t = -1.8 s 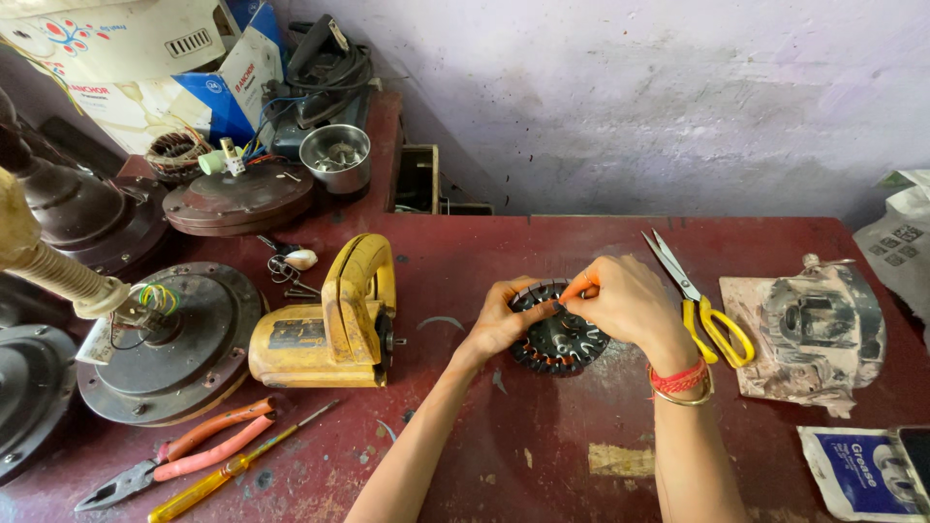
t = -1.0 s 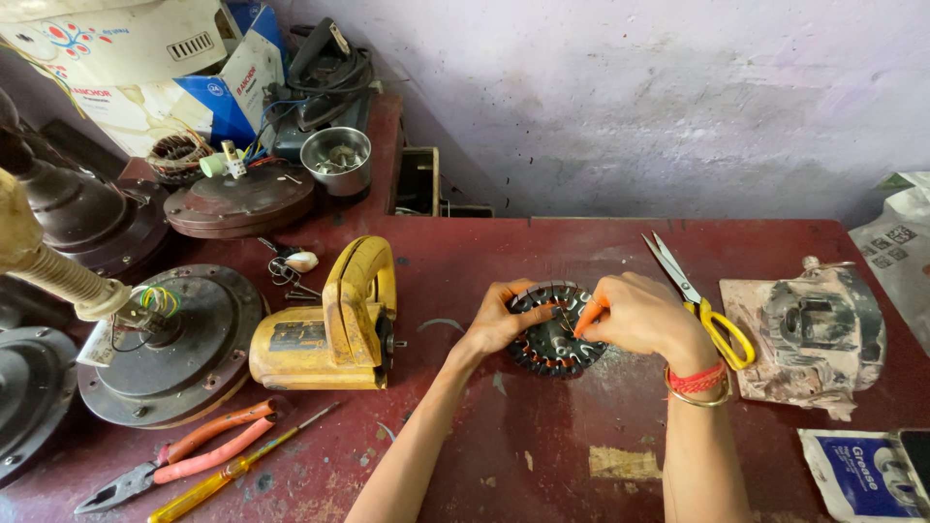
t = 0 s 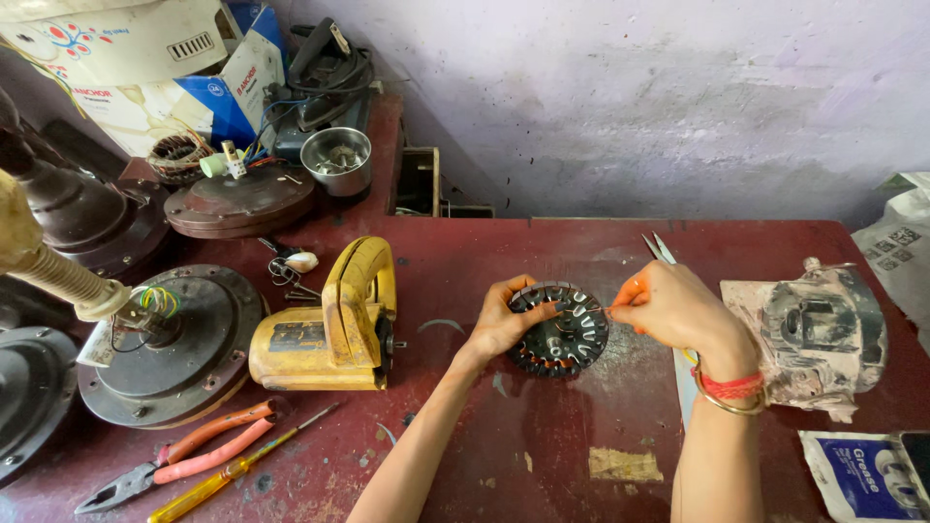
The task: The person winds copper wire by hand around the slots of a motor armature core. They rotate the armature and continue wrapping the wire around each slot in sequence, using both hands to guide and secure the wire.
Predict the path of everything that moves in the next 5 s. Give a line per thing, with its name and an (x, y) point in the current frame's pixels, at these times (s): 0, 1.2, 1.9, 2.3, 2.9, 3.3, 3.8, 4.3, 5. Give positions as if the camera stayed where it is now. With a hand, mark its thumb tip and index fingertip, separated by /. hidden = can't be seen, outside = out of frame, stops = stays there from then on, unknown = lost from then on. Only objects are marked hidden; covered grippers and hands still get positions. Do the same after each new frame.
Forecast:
thin copper wire: (602, 309) (581, 256) (558, 266) (547, 274) (544, 276) (550, 286) (556, 303) (566, 323) (629, 340)
left hand: (557, 306)/(548, 302) (556, 307)/(550, 301) (558, 310)/(561, 279) (555, 308)/(556, 301) (559, 311)/(550, 310) (559, 310)/(551, 301) (560, 313)/(549, 278) (551, 314)/(557, 295) (560, 303)/(558, 297)
right hand: (616, 313)/(622, 312) (584, 244)/(595, 249) (564, 265)/(570, 263) (551, 265)/(562, 264) (545, 269)/(558, 269) (557, 281)/(557, 277) (570, 311)/(565, 302) (585, 331)/(576, 327) (638, 346)/(644, 336)

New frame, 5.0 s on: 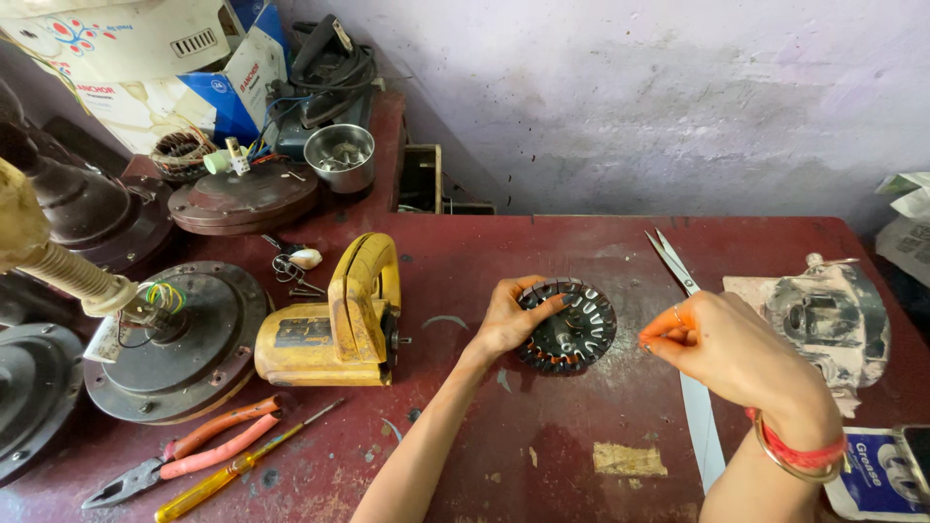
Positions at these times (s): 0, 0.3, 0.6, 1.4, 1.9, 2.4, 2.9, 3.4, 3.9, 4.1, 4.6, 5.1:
thin copper wire: (634, 337) (658, 322) hidden hidden (572, 304) (574, 280) (570, 276) (574, 274) (557, 268) (555, 268) (552, 277) (550, 291)
right hand: (643, 344)/(649, 333) (682, 334)/(671, 320) (799, 301)/(755, 284) (680, 329)/(699, 244) (584, 307)/(585, 300) (580, 278)/(585, 269) (577, 275)/(583, 269) (569, 274)/(584, 273) (561, 265)/(575, 266) (561, 263)/(559, 256) (560, 273)/(539, 241) (561, 286)/(537, 269)

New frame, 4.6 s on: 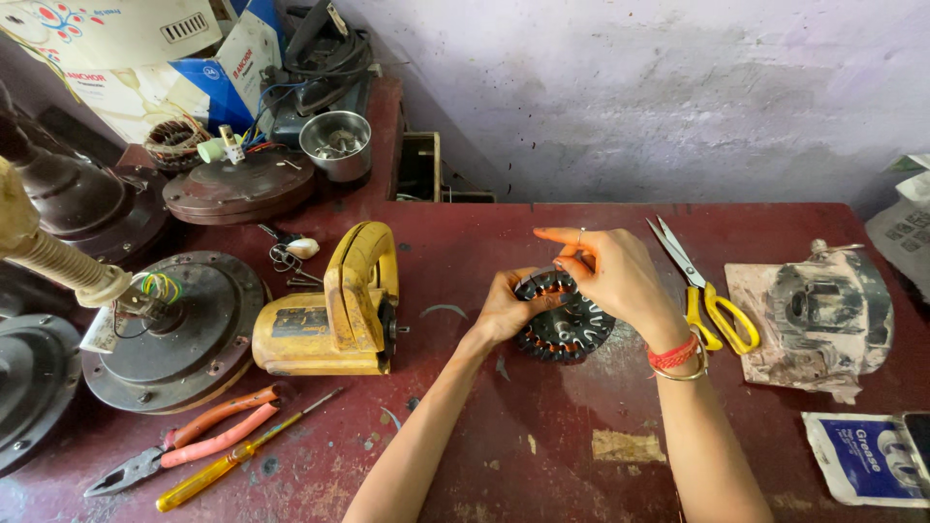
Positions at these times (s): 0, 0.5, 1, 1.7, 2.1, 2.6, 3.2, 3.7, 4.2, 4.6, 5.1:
thin copper wire: (555, 266) (553, 280) (556, 291) (564, 291) (581, 305) (613, 305) (618, 272) (583, 254) (571, 257) (565, 258) (556, 255)
right hand: (563, 261)/(542, 229) (564, 275)/(539, 258) (563, 292)/(543, 273) (577, 296)/(573, 287) (604, 307)/(593, 305) (630, 309)/(623, 304) (637, 273)/(636, 267) (590, 239)/(597, 235) (576, 252)/(580, 249) (571, 255)/(577, 250) (562, 252)/(574, 248)

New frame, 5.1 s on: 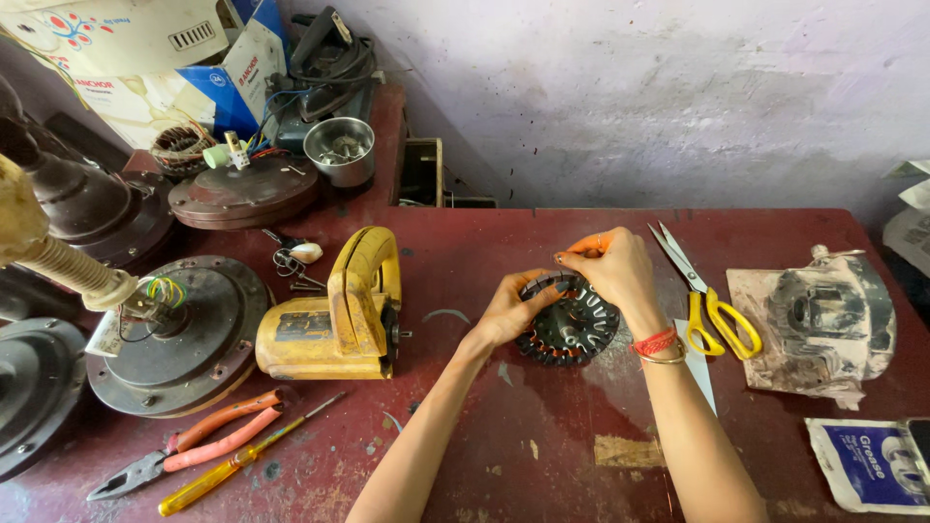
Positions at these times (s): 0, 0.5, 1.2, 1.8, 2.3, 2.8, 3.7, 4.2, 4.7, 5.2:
thin copper wire: (557, 261) (558, 273) (571, 310) (631, 343) (644, 348) (639, 229) (582, 244) (566, 259) (566, 257) (559, 253)
left hand: (559, 290)/(566, 285) (558, 291)/(550, 271) (555, 292)/(566, 282) (562, 297)/(561, 286) (561, 294)/(561, 287) (561, 296)/(562, 282) (561, 298)/(562, 284) stops
right hand: (563, 258)/(574, 255) (568, 271)/(570, 263) (583, 315)/(580, 308) (646, 349)/(647, 339) (667, 348)/(658, 338) (652, 223)/(659, 229) (588, 232)/(597, 233) (568, 255)/(576, 251) (571, 254)/(578, 251) (568, 246)/(576, 251)

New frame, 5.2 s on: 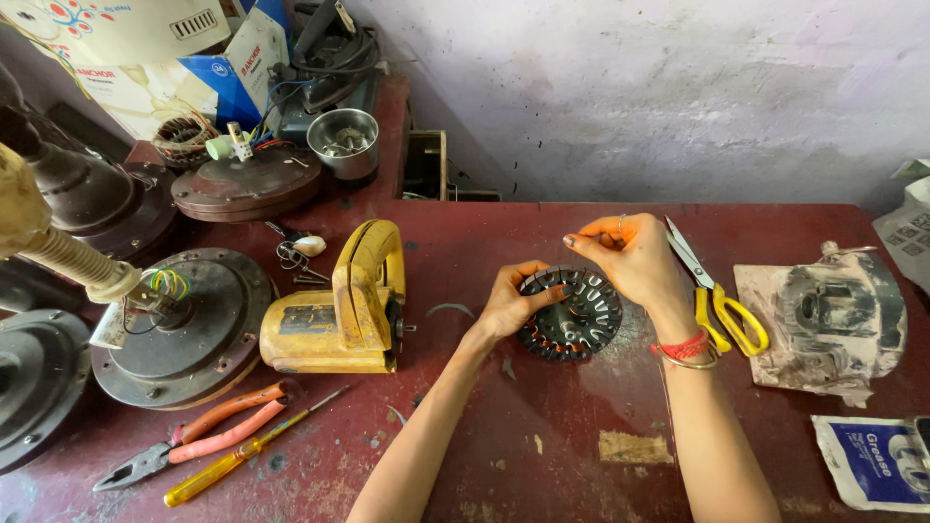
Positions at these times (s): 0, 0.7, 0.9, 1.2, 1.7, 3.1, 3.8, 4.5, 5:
thin copper wire: (565, 248) (583, 324) (601, 329) (619, 349) (658, 405) (624, 216) (603, 228) (574, 238) (563, 251)
right hand: (574, 242)/(582, 247) (594, 331)/(593, 319) (611, 332)/(607, 318) (638, 361)/(635, 344) (686, 422)/(675, 395) (627, 206)/(636, 211) (604, 219)/(611, 224) (575, 234)/(582, 238) (562, 247)/(570, 247)

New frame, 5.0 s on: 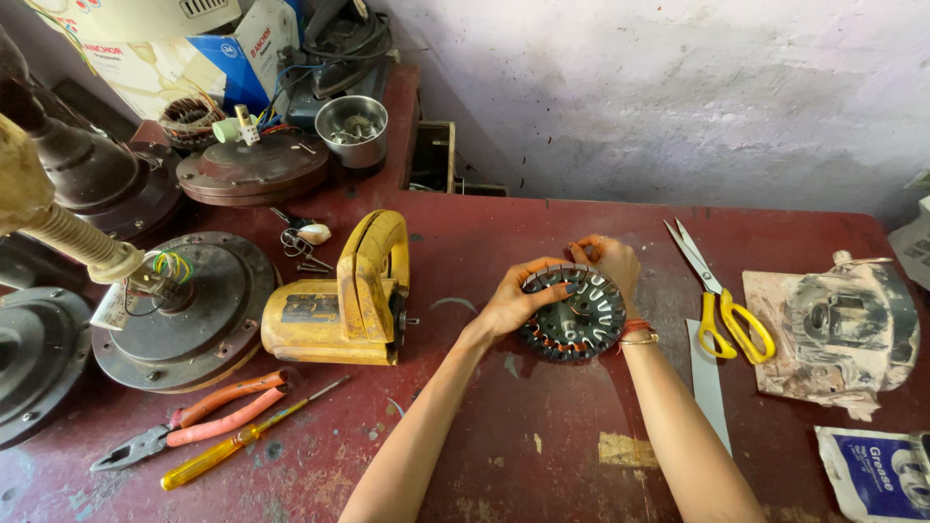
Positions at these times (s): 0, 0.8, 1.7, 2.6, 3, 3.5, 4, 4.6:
thin copper wire: (571, 250) (571, 236) (551, 251) (621, 339) (627, 348) (626, 346) (647, 286) (634, 266)
right hand: (570, 246)/(578, 246) (580, 226)/(584, 229) (558, 245)/(562, 247) (631, 350)/(633, 332) (636, 359)/(640, 343) (636, 359)/(642, 341) (662, 294)/(670, 284) (647, 268)/(656, 262)

